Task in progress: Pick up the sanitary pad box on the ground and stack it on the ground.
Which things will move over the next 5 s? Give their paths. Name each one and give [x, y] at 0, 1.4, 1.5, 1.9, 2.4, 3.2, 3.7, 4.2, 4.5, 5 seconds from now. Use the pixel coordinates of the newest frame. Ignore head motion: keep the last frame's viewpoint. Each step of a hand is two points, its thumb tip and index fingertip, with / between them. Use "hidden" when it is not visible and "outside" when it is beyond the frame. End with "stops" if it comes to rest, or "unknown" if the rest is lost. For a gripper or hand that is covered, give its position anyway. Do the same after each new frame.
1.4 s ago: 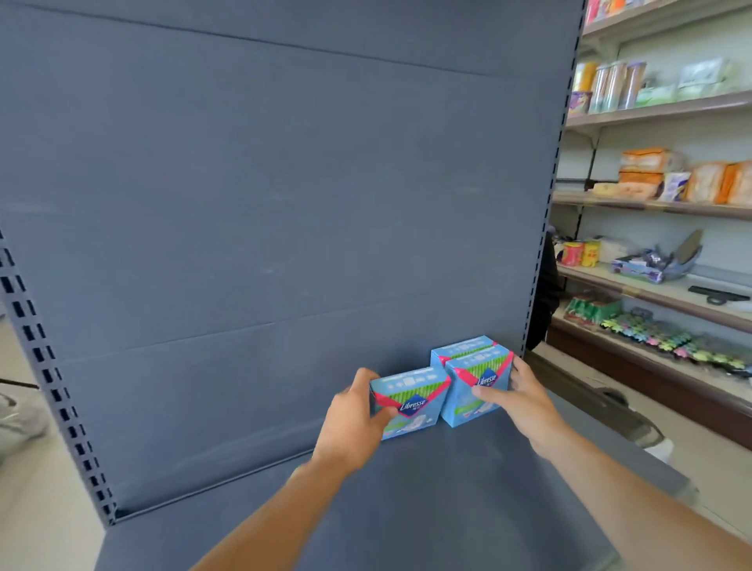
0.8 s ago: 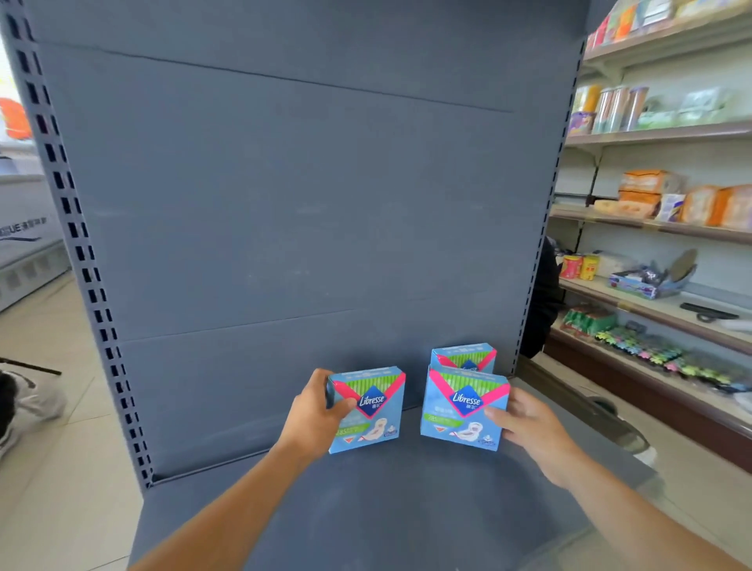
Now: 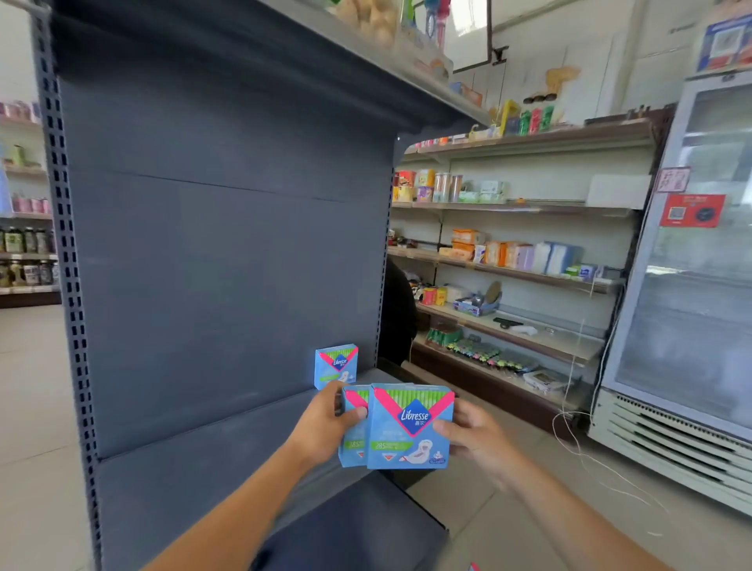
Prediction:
blue Libresse pad box: [355, 426] outside outside hidden hidden outside stops
blue Libresse pad box: [410, 426] outside outside outside outside outside stops
left hand: [365, 410]/[358, 400] outside outside outside outside outside [275, 486]/[289, 425] [293, 412]/[306, 370] [296, 388]/[303, 361] [317, 369]/[324, 338]
right hand: [430, 423]/[428, 410] outside outside outside outside outside [391, 481]/[396, 435] [395, 417]/[400, 386] [375, 391]/[381, 369] [364, 395]/[366, 379]

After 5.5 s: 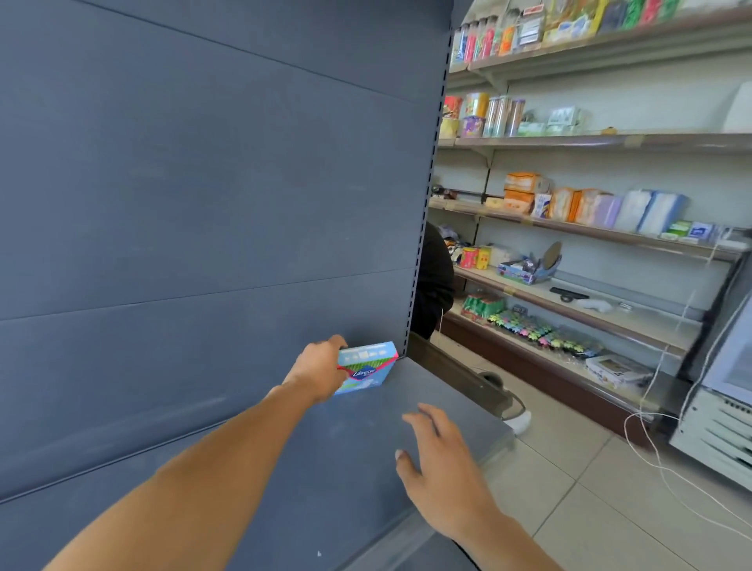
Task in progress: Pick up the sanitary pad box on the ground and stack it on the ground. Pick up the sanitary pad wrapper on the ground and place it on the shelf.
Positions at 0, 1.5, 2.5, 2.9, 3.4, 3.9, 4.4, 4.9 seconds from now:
blue Libresse pad box: [365, 367] outside outside outside outside outside outside hidden
left hand: [344, 371]/[344, 353] outside outside outside outside outside outside unknown
right hand: [397, 441]/[401, 404] outside outside outside outside outside unknown

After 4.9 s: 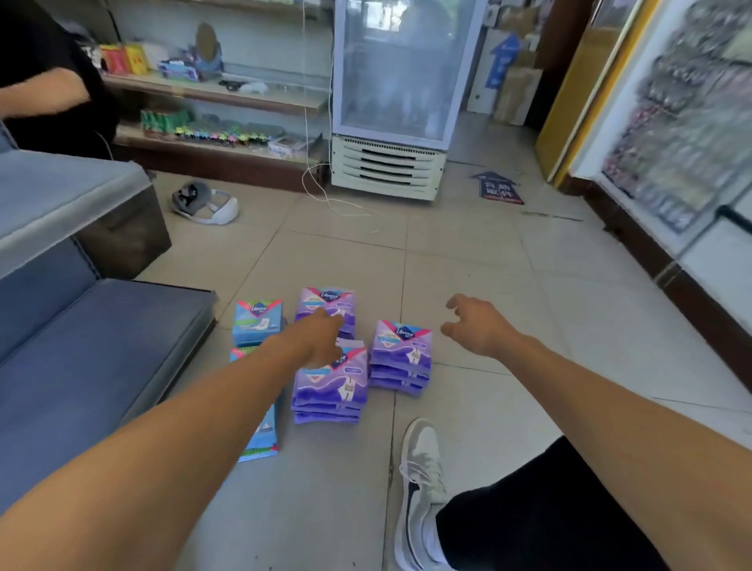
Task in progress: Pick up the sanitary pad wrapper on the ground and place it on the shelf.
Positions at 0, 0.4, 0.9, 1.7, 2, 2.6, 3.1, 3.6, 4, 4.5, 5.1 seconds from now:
purple Libresse pad pack: [402, 345] [402, 345] [402, 345] [466, 360] [458, 362] [458, 307] [344, 197] outside outside outside outside
purple Libresse pad pack: hidden hidden hidden [400, 350] [400, 350] [389, 277] [229, 151] outside hidden outside outside
left hand: [340, 350]/[339, 319] [375, 325]/[374, 307] [386, 335]/[383, 315] [396, 355]/[382, 326] [396, 357]/[378, 323] [379, 288]/[376, 278] [218, 167]/[205, 151] outside unknown
right hand: [441, 324]/[449, 303] [439, 308]/[449, 301] [405, 333]/[421, 343] [468, 353]/[472, 353] [461, 354]/[466, 355] [464, 299]/[466, 301] [354, 184]/[356, 183] outside outside outside outside

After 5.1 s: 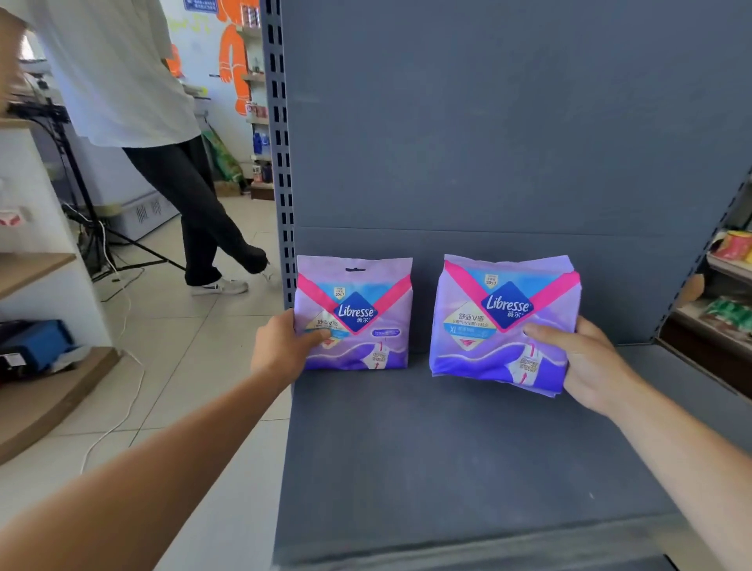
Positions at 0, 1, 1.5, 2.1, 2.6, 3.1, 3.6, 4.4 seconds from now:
purple Libresse pad pack: [505, 321] [468, 310] [462, 308] stops
purple Libresse pad pack: [354, 313] [357, 313] [358, 259] stops
left hand: [330, 329]/[309, 334] [330, 339]/[308, 334] [464, 543]/[414, 470] outside outside outside outside outside
right hand: [523, 328]/[522, 310] [482, 332]/[525, 331] [496, 513]/[502, 473] unknown

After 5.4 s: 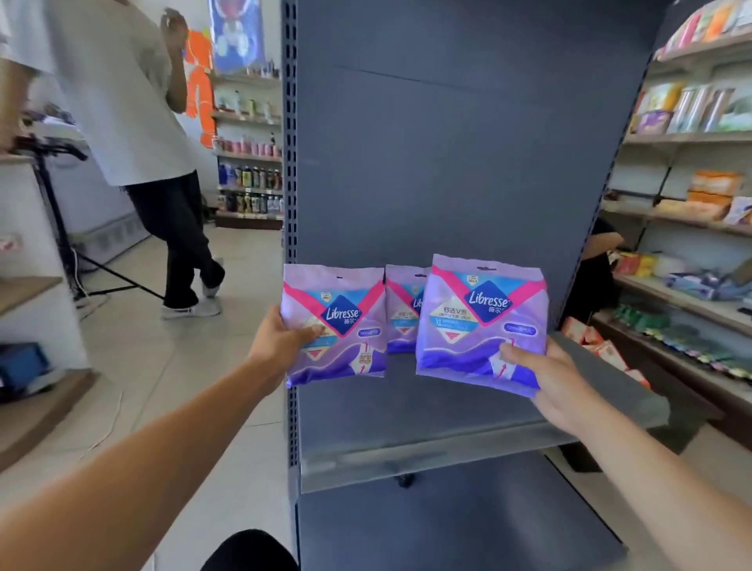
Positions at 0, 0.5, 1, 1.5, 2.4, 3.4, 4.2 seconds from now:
purple Libresse pad pack: [483, 321] [433, 322] [426, 316] [424, 309] [436, 322] stops
left hand: [324, 329]/[306, 315] [328, 322]/[314, 312] [330, 325]/[316, 316] [371, 347]/[366, 302] [552, 442]/[536, 413] outside outside
right hand: [497, 347]/[496, 329] [442, 338]/[446, 332] [434, 334]/[448, 330] [398, 350]/[408, 302] [586, 448]/[578, 412] outside outside

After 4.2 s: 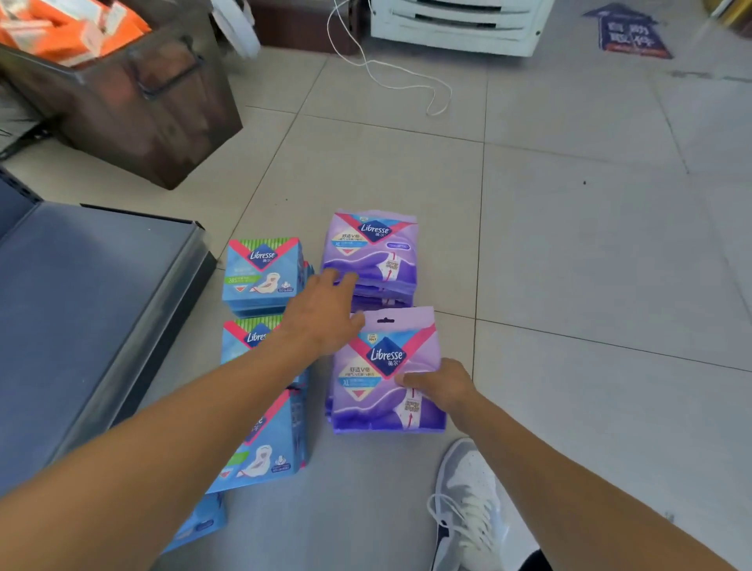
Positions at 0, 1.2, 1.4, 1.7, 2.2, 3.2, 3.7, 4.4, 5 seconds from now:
purple Libresse pad pack: [385, 370] [434, 318] [436, 228] hidden hidden hidden hidden hidden hidden
purple Libresse pad pack: [371, 247] [349, 182] [256, 88] hidden hidden hidden hidden hidden hidden
left hand: [364, 308]/[354, 274] [343, 210]/[322, 193] [264, 140]/[236, 119] outside unknown
right hand: [393, 376]/[411, 369] [454, 330]/[450, 318] [467, 253]/[457, 230] unknown

